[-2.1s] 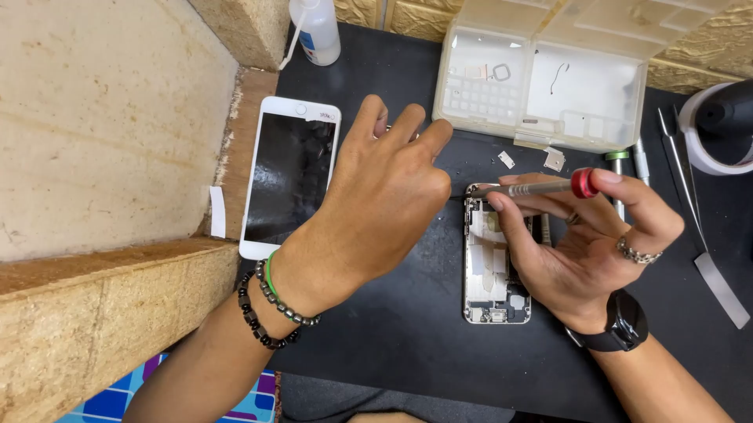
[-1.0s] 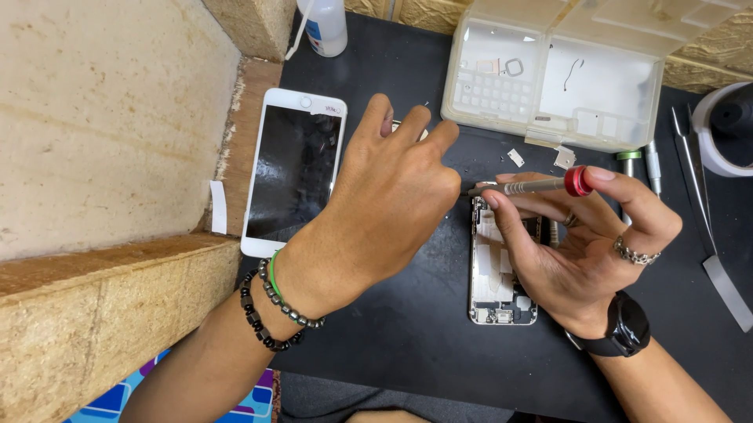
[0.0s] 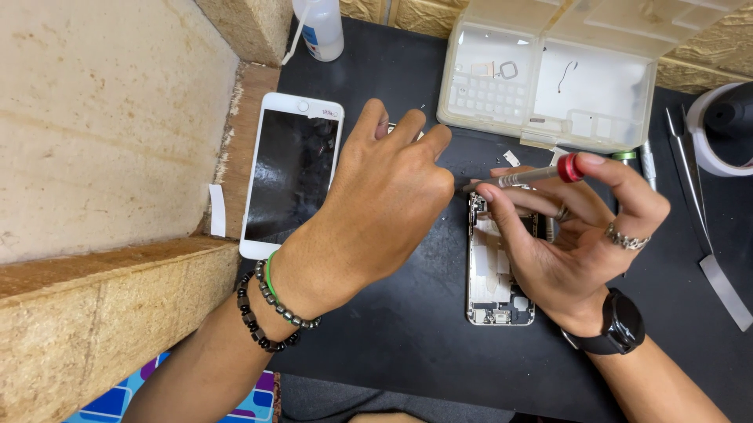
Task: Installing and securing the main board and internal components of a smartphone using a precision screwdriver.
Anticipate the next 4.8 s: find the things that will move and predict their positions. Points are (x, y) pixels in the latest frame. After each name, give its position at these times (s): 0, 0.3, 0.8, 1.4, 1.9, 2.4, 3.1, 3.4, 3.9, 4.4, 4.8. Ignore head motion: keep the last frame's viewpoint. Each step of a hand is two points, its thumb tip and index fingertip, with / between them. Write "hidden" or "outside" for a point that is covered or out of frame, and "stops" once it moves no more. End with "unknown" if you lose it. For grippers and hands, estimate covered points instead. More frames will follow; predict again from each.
red-capped precision screwdriver: (525, 177) (557, 160) hidden hidden hidden (628, 160) (615, 168) (614, 170) (613, 162) hidden hidden
left hand: (398, 184)/(407, 217) (392, 182)/(407, 215) (417, 190)/(420, 216) (430, 186)/(428, 223) (423, 163)/(422, 206) (424, 167)/(421, 210) (419, 170)/(419, 212) (416, 170)/(419, 212) (414, 175)/(418, 214) (476, 202)/(469, 206) (474, 184)/(454, 214)
right hand: (495, 186)/(586, 170) (521, 166)/(632, 160) (551, 166)/(670, 145) (559, 171)/(665, 154) (561, 184)/(674, 177) (551, 182)/(642, 178) (556, 185)/(626, 172) (557, 186)/(634, 171) (556, 185)/(647, 176) (584, 173)/(713, 158) (579, 171)/(705, 153)

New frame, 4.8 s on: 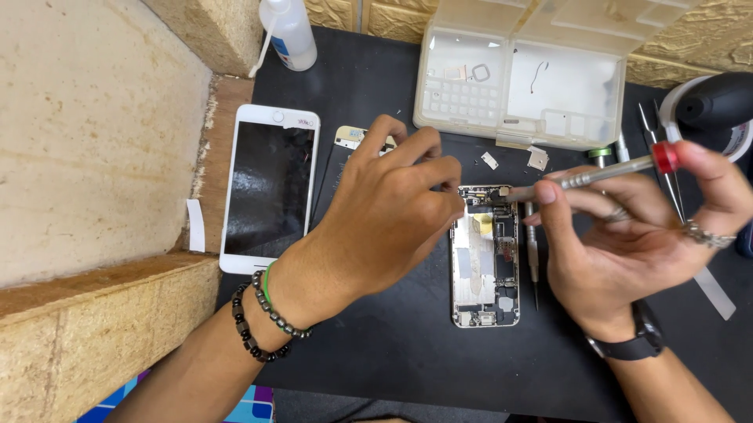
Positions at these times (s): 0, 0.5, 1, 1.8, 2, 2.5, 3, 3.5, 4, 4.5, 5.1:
red-capped precision screwdriver: hidden (663, 216) (666, 189) stops
blue-capped precision screwdriver: (532, 246) (532, 246) (532, 246) (532, 246) (533, 245) (562, 212) (598, 168) (559, 137) (534, 151) stops
left hand: (450, 187)/(431, 218) (354, 200)/(385, 228) (354, 194)/(380, 225) (343, 202)/(377, 229) (345, 199)/(379, 226) (386, 167)/(407, 193) (403, 171)/(406, 205) (415, 172)/(405, 210) (417, 174)/(406, 214) (428, 169)/(408, 211) (432, 170)/(407, 211)
right hand: (551, 171)/(667, 150) (639, 223)/(642, 163) (650, 205)/(650, 149) (531, 243)/(531, 179) (530, 243)/(525, 184) (560, 224)/(563, 159) (576, 174)/(640, 120) (538, 144)/(631, 117) (519, 155)/(603, 134) (512, 154)/(595, 131) (511, 154)/(592, 128)

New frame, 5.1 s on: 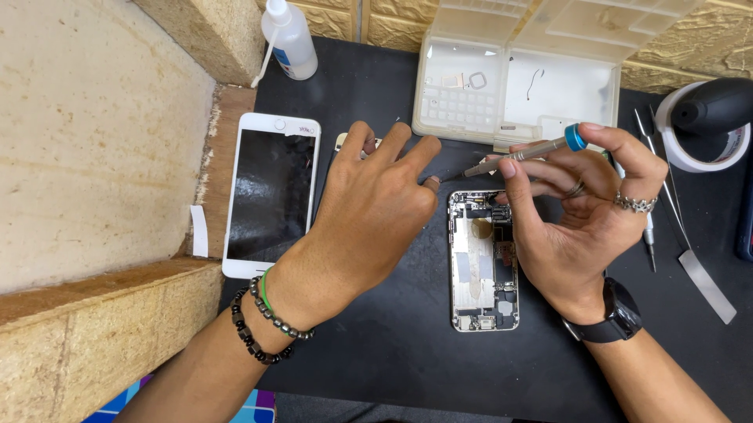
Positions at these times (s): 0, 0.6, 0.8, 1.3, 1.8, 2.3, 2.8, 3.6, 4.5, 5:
blue-capped precision screwdriver: (519, 156) (521, 155) (522, 155) (524, 155) (521, 155) (544, 157) (569, 193) (548, 190) (536, 195) (533, 200)
left hand: (429, 176)/(405, 216) (411, 183)/(419, 197) (403, 188)/(417, 198) (425, 176)/(411, 207) (437, 175)/(411, 202) (436, 176)/(407, 207) (426, 220)/(431, 225) (432, 210)/(433, 226) stops
right hand: (506, 160)/(584, 135) (510, 158)/(589, 137) (512, 159)/(588, 137) (512, 158)/(592, 137) (508, 160)/(591, 136) (531, 162)/(621, 136) (552, 191)/(642, 174) (536, 188)/(618, 170) (526, 202)/(604, 185) (509, 206)/(587, 191)

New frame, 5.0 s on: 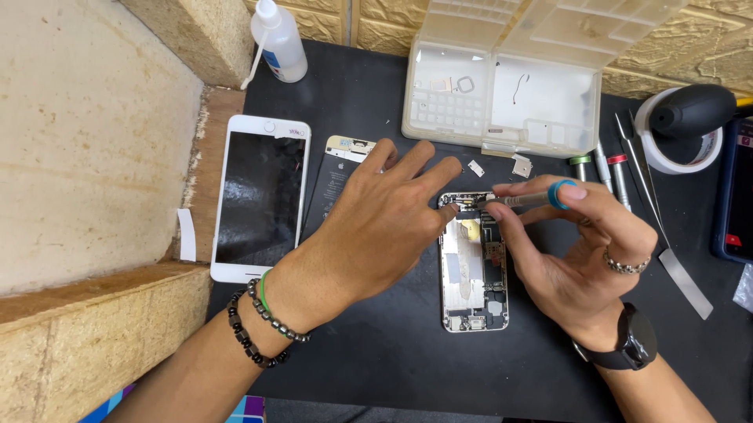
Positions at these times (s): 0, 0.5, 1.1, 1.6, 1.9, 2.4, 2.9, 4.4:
blue-capped precision screwdriver: (521, 201) (517, 194) (517, 193) (520, 197) (526, 196) (526, 195) (520, 201) (527, 243)
left hand: (417, 213)/(424, 226) (411, 218)/(423, 228) (413, 212)/(426, 225) (415, 208)/(422, 224) (413, 206)/(418, 228) (417, 208)/(421, 226) (421, 207)/(424, 225) (366, 171)/(391, 202)
right hand: (498, 208)/(573, 192) (499, 204)/(566, 174) (502, 204)/(569, 182) (501, 203)/(572, 185) (500, 197)/(587, 188) (502, 197)/(586, 186) (499, 205)/(575, 196) (531, 236)/(514, 178)

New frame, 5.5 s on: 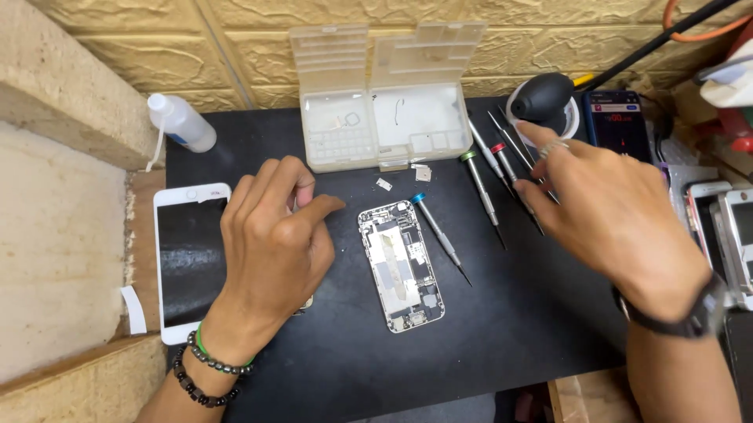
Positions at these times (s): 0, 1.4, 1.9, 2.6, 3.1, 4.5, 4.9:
red-capped precision screwdriver: (515, 183) (475, 142) (472, 152) (374, 217) (372, 227) (434, 173) (429, 176)
left hand: (289, 210)/(339, 203) (290, 210)/(335, 207) (295, 213)/(338, 210) (276, 200)/(310, 203) (263, 196)/(298, 207) (339, 240)/(361, 215) (367, 235)/(365, 219)
right hand: (526, 188)/(527, 125) (482, 150)/(484, 99) (474, 145)/(492, 91) (374, 225)/(403, 186) (370, 230)/(407, 207) (435, 160)/(479, 138) (427, 169)/(472, 142)

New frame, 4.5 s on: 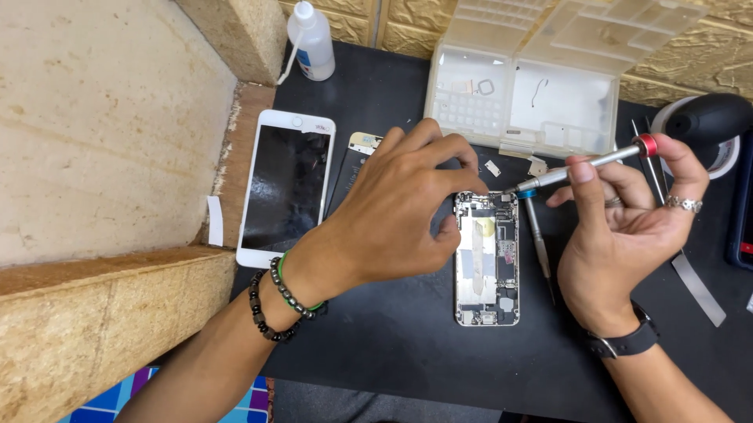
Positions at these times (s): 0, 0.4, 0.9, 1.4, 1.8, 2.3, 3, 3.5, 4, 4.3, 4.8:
red-capped precision screwdriver: (574, 170) (566, 172) (564, 170) (566, 170) (567, 170) (572, 172) (537, 203) (555, 195) (584, 180) (576, 179) (574, 179)
left hand: (448, 215)/(480, 195) (475, 218)/(482, 200) (475, 211)/(476, 200) (479, 208)/(474, 200) (480, 200)/(473, 200) (472, 193)/(475, 195) (469, 182)/(470, 179) (469, 181)/(471, 180) (477, 191)/(479, 188) (478, 195)/(479, 192) (476, 195)/(478, 194)
right hand: (580, 156)/(651, 144) (565, 164)/(640, 147) (565, 161)/(638, 146) (569, 161)/(646, 145) (571, 162)/(651, 143) (573, 165)/(655, 153) (519, 204)/(608, 194) (544, 198)/(632, 185) (572, 179)/(676, 169) (564, 179)/(667, 168) (560, 178)/(662, 169)

